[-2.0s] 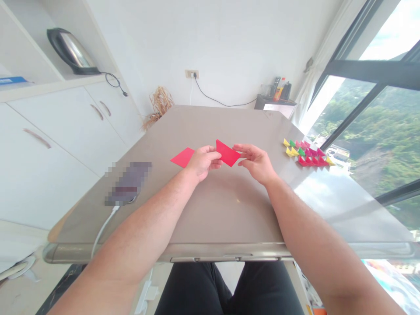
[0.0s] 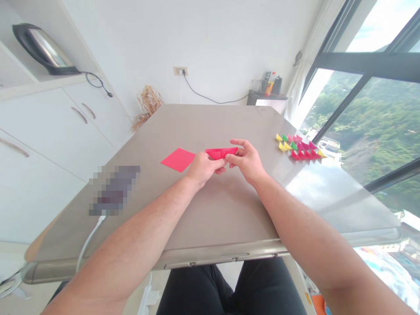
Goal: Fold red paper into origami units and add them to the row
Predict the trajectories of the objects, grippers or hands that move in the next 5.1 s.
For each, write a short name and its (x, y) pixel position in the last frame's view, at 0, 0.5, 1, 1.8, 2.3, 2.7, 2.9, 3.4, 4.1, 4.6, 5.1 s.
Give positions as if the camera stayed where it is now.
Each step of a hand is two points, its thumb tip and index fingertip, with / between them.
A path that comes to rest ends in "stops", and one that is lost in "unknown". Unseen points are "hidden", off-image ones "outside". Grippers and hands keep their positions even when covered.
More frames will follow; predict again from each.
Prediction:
left hand: (229, 160)/(230, 157) (228, 161)/(228, 158) (229, 160)/(227, 160) (226, 159)/(226, 158) (224, 158)/(222, 159) (223, 156)/(222, 157) (223, 156)/(221, 158) (223, 151)/(220, 153) (219, 150)/(215, 155) (221, 151)/(217, 156) (227, 155)/(223, 157)
right hand: (227, 156)/(231, 143) (229, 154)/(230, 143) (228, 155)/(229, 143) (226, 156)/(228, 145) (230, 152)/(229, 141) (230, 149)/(231, 147) (224, 154)/(228, 158) (225, 155)/(229, 159) (219, 158)/(224, 163) (221, 159)/(226, 164) (230, 149)/(231, 150)

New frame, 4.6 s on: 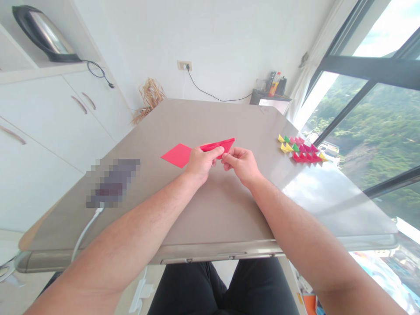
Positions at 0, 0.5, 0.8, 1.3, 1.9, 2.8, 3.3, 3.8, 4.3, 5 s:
folded red origami paper: (219, 146) (222, 153) (225, 151) (225, 154) (228, 159) (226, 160) (226, 159) (227, 160) (226, 162) (226, 157)
left hand: (223, 149)/(219, 154) (228, 152)/(225, 155) (226, 150)/(226, 150) (228, 153)/(228, 153) (233, 158)/(232, 159) (228, 156)/(228, 152) (223, 156)/(222, 152) (224, 157)/(220, 154) (225, 155)/(225, 154) (222, 154)/(222, 151)
right hand: (222, 156)/(227, 162) (232, 147)/(233, 148) (231, 153)/(233, 146) (231, 156)/(226, 152) (230, 158)/(232, 157) (228, 158)/(229, 155) (230, 156)/(227, 154) (229, 157)/(227, 157) (228, 159)/(226, 159) (235, 154)/(231, 152)

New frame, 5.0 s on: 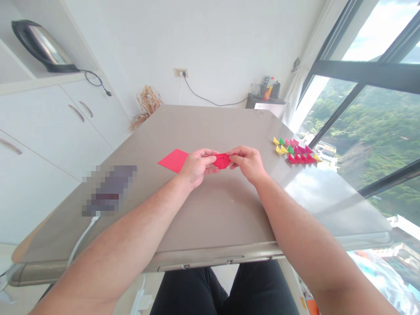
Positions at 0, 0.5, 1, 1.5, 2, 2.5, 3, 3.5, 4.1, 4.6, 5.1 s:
right hand: (231, 158)/(227, 155) (234, 158)/(231, 156) (232, 162)/(226, 162) (225, 159)/(226, 162) (226, 159)/(226, 162) (225, 159)/(229, 161) (225, 160)/(226, 163) (224, 160)/(226, 163) (225, 161)/(226, 163) (224, 163)/(225, 166) (222, 163)/(225, 166)

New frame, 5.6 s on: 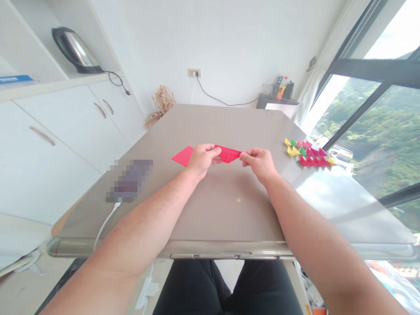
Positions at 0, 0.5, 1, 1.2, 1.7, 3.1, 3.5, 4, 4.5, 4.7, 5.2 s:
folded red origami paper: (228, 155) (232, 146) (229, 159) (231, 165) (228, 159) (231, 160) (232, 160) (234, 158) (233, 160) stops
left hand: (223, 149)/(223, 151) (235, 156)/(238, 154) (229, 156)/(225, 155) (232, 161)/(229, 163) (228, 156)/(224, 158) (226, 154)/(229, 152) (225, 155)/(227, 153) (226, 154)/(227, 154) (232, 155)/(229, 151) (233, 157)/(229, 157) (234, 157)/(230, 158)
right hand: (240, 154)/(242, 157) (229, 152)/(230, 150) (235, 158)/(235, 160) (234, 163)/(234, 166) (234, 159)/(237, 164) (238, 159)/(233, 153) (240, 160)/(236, 157) (242, 148)/(237, 151) (236, 155)/(236, 158) (236, 157)/(235, 160) (236, 159)/(235, 161)

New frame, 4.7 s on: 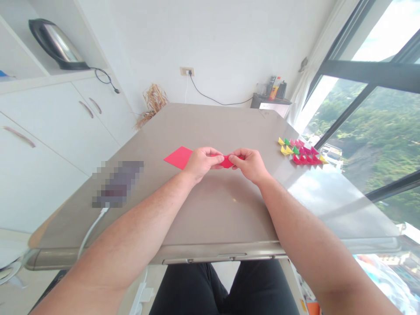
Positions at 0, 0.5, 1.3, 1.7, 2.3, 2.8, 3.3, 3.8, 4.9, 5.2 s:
folded red origami paper: (226, 162) (226, 162) (227, 161) (227, 160) (224, 160) (223, 159) (224, 159) (226, 163) (223, 159) (222, 154)
left hand: (227, 157)/(223, 157) (228, 157)/(225, 159) (228, 157)/(224, 157) (225, 154)/(226, 156) (222, 155)/(219, 156) (218, 153)/(216, 155) (221, 154)/(218, 156) (226, 159)/(224, 162) (218, 154)/(216, 157) (220, 145)/(217, 151)

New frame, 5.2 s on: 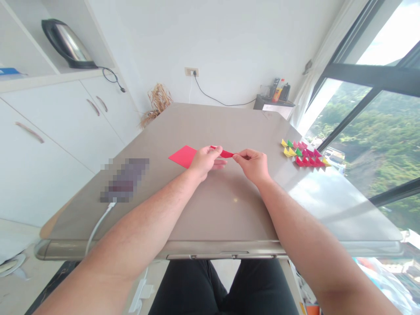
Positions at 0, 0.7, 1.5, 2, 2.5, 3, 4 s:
folded red origami paper: (226, 154) (227, 157) (230, 159) (232, 164) (231, 160) (229, 160) (228, 166)
left hand: (224, 145)/(221, 150) (233, 157)/(230, 148) (233, 160)/(236, 156) (229, 166)/(238, 159) (229, 158)/(233, 152) (230, 157)/(234, 154) (231, 155)/(228, 158)
right hand: (234, 156)/(235, 160) (227, 162)/(229, 165) (233, 163)/(229, 162) (236, 162)/(233, 166) (233, 159)/(230, 157) stops

